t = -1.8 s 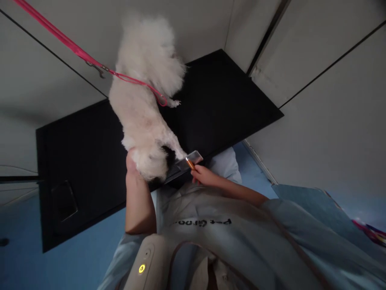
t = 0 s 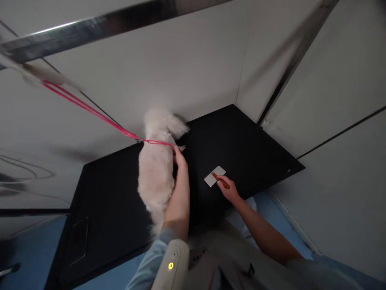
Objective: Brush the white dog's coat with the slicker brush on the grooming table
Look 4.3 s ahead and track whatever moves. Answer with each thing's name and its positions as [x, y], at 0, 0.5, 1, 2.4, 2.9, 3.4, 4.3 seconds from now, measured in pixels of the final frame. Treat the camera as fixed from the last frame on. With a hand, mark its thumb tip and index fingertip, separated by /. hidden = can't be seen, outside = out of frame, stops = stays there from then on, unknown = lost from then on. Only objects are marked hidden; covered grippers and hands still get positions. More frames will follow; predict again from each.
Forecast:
slicker brush with wooden handle: [217, 177] [216, 178] [186, 199] [186, 187] [223, 182] [222, 192] [183, 166]
white dog: [157, 161] [153, 167] [151, 178] [149, 198] [149, 194] [148, 200] [157, 197]
left hand: [174, 146]/[171, 147] [183, 153]/[186, 161] [185, 189]/[184, 192] [152, 208]/[156, 211] [168, 191]/[166, 185] [182, 211]/[180, 205] [188, 229]/[192, 221]
right hand: [218, 182]/[216, 179] [217, 183]/[215, 181] [193, 200]/[192, 200] [189, 187]/[190, 184] [226, 185]/[227, 185] [225, 192]/[226, 193] [181, 175]/[182, 174]

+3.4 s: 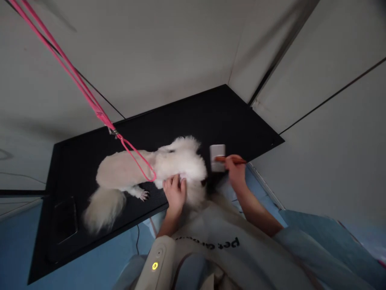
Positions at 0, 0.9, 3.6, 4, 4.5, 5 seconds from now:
slicker brush with wooden handle: [221, 159] [184, 136] [192, 174] [207, 152] [213, 181] [185, 184]
white dog: [148, 171] [155, 170] hidden [153, 164] stops
left hand: [182, 179]/[180, 175] [188, 195]/[190, 189] unknown
right hand: [224, 158]/[224, 160] [182, 144]/[182, 144] [198, 158]/[200, 156] [208, 152]/[209, 150] [219, 177]/[218, 179] [182, 191]/[179, 188]

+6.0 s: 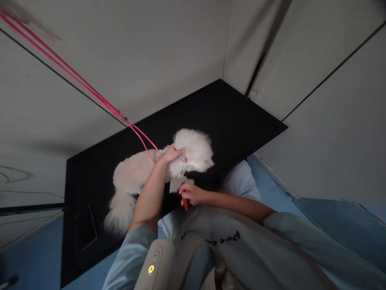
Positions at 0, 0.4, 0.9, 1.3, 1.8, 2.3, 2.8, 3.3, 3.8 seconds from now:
slicker brush with wooden handle: [183, 187] [184, 173] [175, 188] [173, 194] [182, 187] [185, 173] [210, 171] [217, 171] [200, 171]
right hand: [183, 194]/[180, 192] [181, 187]/[179, 185] [171, 195]/[169, 194] [170, 196]/[168, 196] [178, 194]/[175, 193] [182, 190]/[176, 189] [205, 185]/[203, 188] [220, 179]/[213, 179] [207, 185]/[198, 183]

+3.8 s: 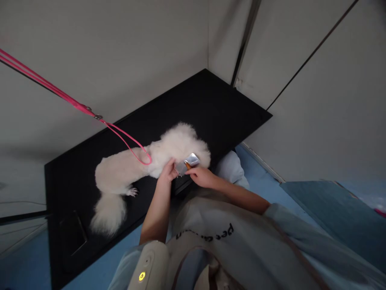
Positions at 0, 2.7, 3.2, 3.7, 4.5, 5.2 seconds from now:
slicker brush with wooden handle: [188, 165] [221, 134] [211, 137] [155, 166] [157, 159] [162, 166]
white dog: [148, 163] [149, 161] hidden hidden [117, 156] [130, 163]
left hand: [178, 158]/[181, 159] [167, 160]/[174, 159] unknown
right hand: [195, 178]/[187, 177] [227, 140]/[226, 142] [213, 142]/[214, 143] [165, 171]/[165, 171] [165, 165]/[165, 163] [173, 175]/[173, 172]

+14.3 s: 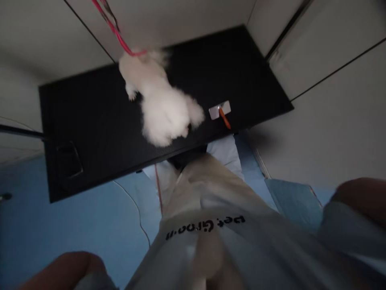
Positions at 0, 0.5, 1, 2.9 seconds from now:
slicker brush with wooden handle: [221, 112] [221, 112] [222, 108] [201, 96]
white dog: [158, 95] [158, 95] [167, 87] hidden

